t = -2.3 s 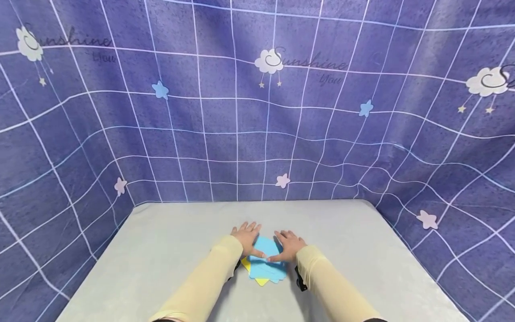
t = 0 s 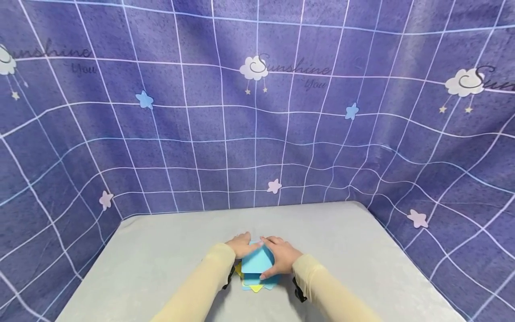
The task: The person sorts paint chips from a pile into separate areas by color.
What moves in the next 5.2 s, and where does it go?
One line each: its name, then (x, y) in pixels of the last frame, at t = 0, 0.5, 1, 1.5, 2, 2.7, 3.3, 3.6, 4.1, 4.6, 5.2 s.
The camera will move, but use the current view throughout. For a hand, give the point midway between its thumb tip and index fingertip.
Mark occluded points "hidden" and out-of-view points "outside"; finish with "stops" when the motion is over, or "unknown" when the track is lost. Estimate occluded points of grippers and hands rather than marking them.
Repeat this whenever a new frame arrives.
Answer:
light blue paint chip: (258, 259) (281, 254) (303, 260) (313, 266) (309, 271) stops
light blue paint chip: (256, 279) (256, 279) (256, 279) (256, 279) (256, 279) (254, 278) (261, 274) (262, 269) (259, 273) (273, 264) (297, 266)
left hand: (254, 243) (270, 255) (288, 261) (294, 264) (260, 261) (254, 266) (262, 266) (261, 266) (254, 251) (264, 260) (283, 258)
right hand: (256, 256) (279, 254) (302, 261) (311, 266) (284, 261) (261, 266) (261, 268) (260, 267) (258, 268) (273, 261) (295, 259)

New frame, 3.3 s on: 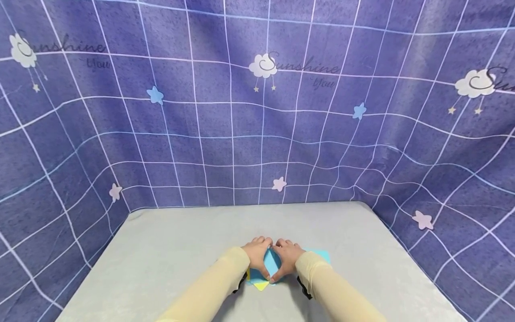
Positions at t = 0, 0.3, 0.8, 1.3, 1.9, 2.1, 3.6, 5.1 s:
light blue paint chip: (270, 263) (271, 259) (268, 264) (281, 256) (303, 258) (311, 260) (315, 265) (315, 265)
yellow paint chip: (260, 284) (260, 284) (260, 284) (260, 284) (260, 284) (260, 284) (260, 284) (253, 274)
left hand: (266, 262) (265, 262) (259, 248) (268, 256) (287, 255) (293, 256) (268, 254) (256, 255)
right hand: (265, 264) (264, 263) (262, 264) (277, 257) (299, 256) (305, 258) (288, 262) (259, 263)

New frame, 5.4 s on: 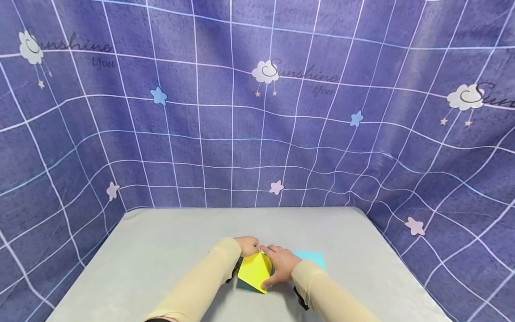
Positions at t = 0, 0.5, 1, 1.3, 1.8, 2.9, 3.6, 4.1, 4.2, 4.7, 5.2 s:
yellow paint chip: (255, 271) (254, 266) (244, 264) (240, 264) (219, 267) (186, 288) (199, 290) stops
light blue paint chip: (257, 283) (257, 283) (257, 283) (257, 283) (257, 283) (257, 283) (257, 283) (274, 281) (275, 280) (277, 278) (278, 286)
left hand: (253, 251) (247, 248) (239, 253) (233, 261) (208, 263) (178, 285) (218, 270) (248, 271) (251, 271) (253, 269) (256, 273)
right hand: (255, 266) (254, 265) (246, 264) (242, 261) (219, 264) (192, 282) (233, 269) (255, 269) (257, 269) (258, 271) (256, 274)

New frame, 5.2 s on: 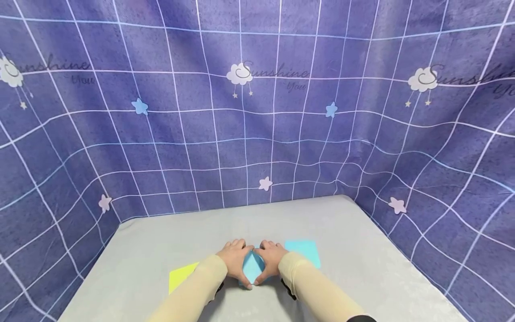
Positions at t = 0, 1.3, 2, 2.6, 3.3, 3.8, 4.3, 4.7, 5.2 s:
light blue paint chip: (253, 267) (242, 264) (247, 261) (261, 256) (275, 255) (290, 262) (289, 265) (272, 253) (272, 253)
left hand: (248, 266) (244, 263) (250, 259) (258, 257) (270, 259) (276, 262) (273, 254) (247, 247) (239, 262)
right hand: (248, 267) (246, 265) (260, 258) (274, 256) (287, 258) (293, 262) (291, 264) (276, 262) (250, 264)

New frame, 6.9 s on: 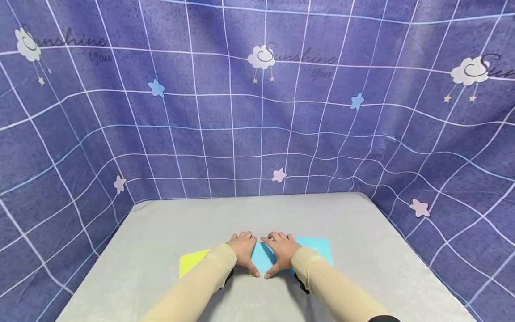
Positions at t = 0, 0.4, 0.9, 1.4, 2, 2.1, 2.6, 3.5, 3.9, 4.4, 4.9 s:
light blue paint chip: (262, 258) (263, 257) (262, 259) (265, 253) (277, 255) (279, 254) (288, 255) (310, 258) (307, 260) (312, 254) (312, 254)
yellow paint chip: (273, 276) (273, 276) (273, 276) (273, 276) (273, 276) (273, 276) (273, 276) (273, 276) (273, 276) (273, 276) (258, 276)
left hand: (252, 259) (254, 257) (251, 262) (256, 255) (264, 255) (265, 255) (274, 254) (296, 258) (291, 253) (265, 256) (258, 260)
right hand: (257, 257) (258, 258) (257, 259) (261, 253) (275, 254) (276, 254) (286, 254) (307, 260) (304, 260) (274, 260) (262, 262)

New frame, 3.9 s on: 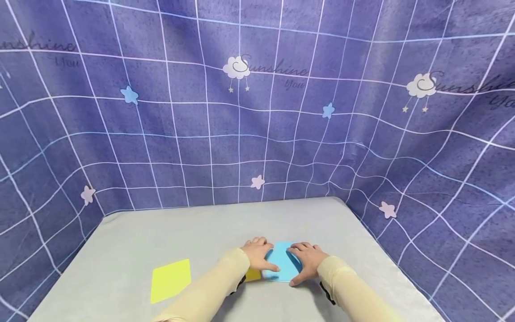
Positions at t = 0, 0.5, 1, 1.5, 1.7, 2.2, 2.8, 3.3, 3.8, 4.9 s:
yellow paint chip: (252, 274) (252, 274) (223, 277) (212, 281) (210, 283) (219, 280) (214, 285) (200, 281) (179, 282) (125, 292)
left hand: (270, 258) (243, 263) (236, 268) (235, 271) (234, 273) (233, 272) (234, 275) (228, 268) (219, 267) (174, 273)
right hand: (282, 266) (253, 267) (240, 269) (237, 270) (237, 272) (241, 270) (238, 272) (233, 263) (224, 262) (182, 268)

